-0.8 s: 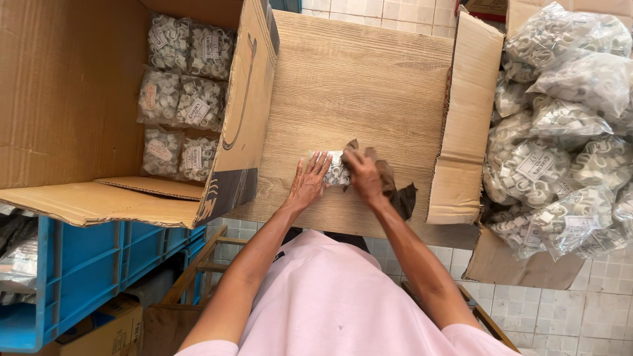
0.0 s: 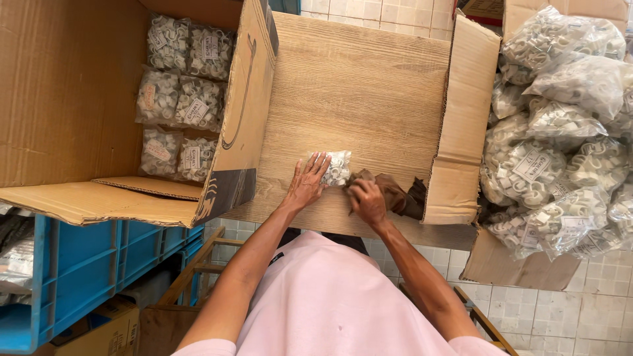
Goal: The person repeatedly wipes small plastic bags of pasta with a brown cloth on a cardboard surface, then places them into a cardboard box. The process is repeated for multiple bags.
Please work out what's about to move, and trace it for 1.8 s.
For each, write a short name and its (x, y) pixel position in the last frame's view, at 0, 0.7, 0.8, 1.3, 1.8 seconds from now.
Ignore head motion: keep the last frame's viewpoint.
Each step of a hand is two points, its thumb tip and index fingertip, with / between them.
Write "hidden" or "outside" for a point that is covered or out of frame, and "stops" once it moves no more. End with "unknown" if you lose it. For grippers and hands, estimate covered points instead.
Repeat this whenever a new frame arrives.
brown cloth: (390, 193) (387, 178) (383, 179) (381, 177) (385, 181)
right hand: (351, 193)/(347, 188) (350, 171)/(347, 155) (340, 176)/(335, 162) (343, 174)/(336, 155) (349, 177)/(342, 155)

